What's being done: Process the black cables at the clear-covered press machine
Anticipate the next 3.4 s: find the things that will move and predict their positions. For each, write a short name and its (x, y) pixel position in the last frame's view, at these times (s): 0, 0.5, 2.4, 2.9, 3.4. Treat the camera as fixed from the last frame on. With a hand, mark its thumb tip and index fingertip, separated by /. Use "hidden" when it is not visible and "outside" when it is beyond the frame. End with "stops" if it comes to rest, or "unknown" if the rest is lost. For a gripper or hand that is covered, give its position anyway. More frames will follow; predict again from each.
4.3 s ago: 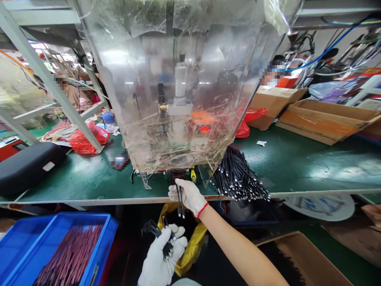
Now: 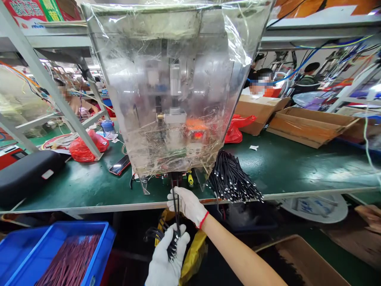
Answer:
bundle of black cables: (164, 240) (159, 241) (170, 245) (164, 258) (149, 236)
pair of black cables: (177, 210) (177, 204) (177, 200) stops
left hand: (174, 230)/(174, 226) (172, 233)/(172, 230) (182, 262)/(181, 273) (171, 278)/(170, 278) (164, 235)/(158, 219)
right hand: (175, 188)/(173, 192) (174, 182)/(173, 191) (185, 214)/(181, 218) unknown

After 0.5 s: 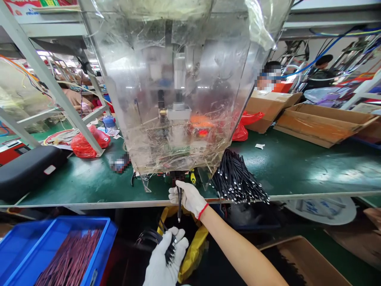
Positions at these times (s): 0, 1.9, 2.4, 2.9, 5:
bundle of black cables: (160, 241) (171, 243) (165, 257) (149, 236) (158, 252)
left hand: (173, 233)/(173, 229) (183, 261)/(182, 272) (172, 278)/(171, 277) (165, 235)/(159, 218) (176, 245)/(178, 249)
right hand: (176, 181)/(175, 190) (187, 212)/(183, 216) unknown

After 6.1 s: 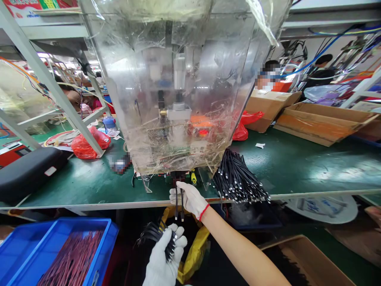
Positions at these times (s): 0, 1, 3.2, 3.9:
bundle of black cables: (161, 238) (161, 245) outside hidden
pair of black cables: (179, 203) (178, 202) (178, 202) (177, 190)
left hand: (173, 230)/(174, 226) (175, 260)/(176, 271) outside (183, 190)/(180, 193)
right hand: (177, 183)/(175, 188) (187, 214)/(181, 219) unknown

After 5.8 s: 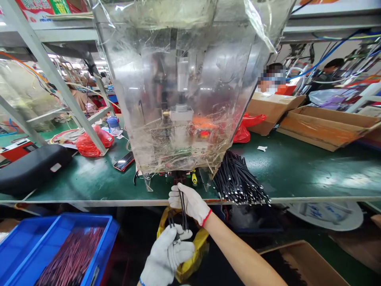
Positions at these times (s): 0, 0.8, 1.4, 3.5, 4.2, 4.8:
pair of black cables: (173, 225) (166, 232) (168, 233) hidden (160, 196) (167, 201)
pair of black cables: (183, 210) (178, 199) (182, 203) (175, 197) (172, 190) (176, 193)
left hand: (176, 227)/(180, 230) (169, 230)/(173, 231) (172, 241)/(177, 244) unknown
right hand: (178, 184)/(174, 190) (176, 180)/(172, 189) (182, 192)/(175, 205) unknown

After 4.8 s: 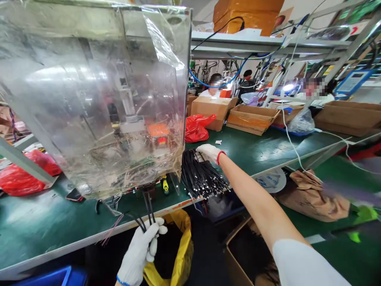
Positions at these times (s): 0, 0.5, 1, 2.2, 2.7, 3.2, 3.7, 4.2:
pair of black cables: (139, 222) (130, 236) outside (139, 272) (134, 268) (139, 278) (149, 261) hidden
pair of black cables: (149, 209) (149, 212) hidden hidden (155, 255) (162, 260) hidden hidden
pair of black cables: hidden (204, 178) (155, 232) (151, 219) (151, 213) stops
left hand: (156, 224)/(159, 222) (150, 235)/(157, 242) (145, 280)/(150, 283) (143, 255)/(148, 251) (150, 282)/(153, 281) outside (162, 285)/outside unknown

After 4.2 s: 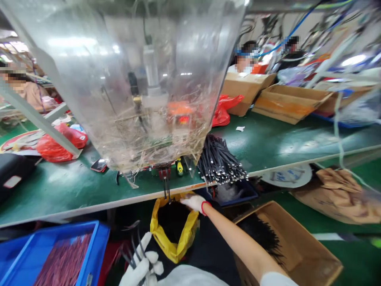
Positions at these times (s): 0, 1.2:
right hand: (182, 198)/(184, 197) (221, 130)/(218, 133)

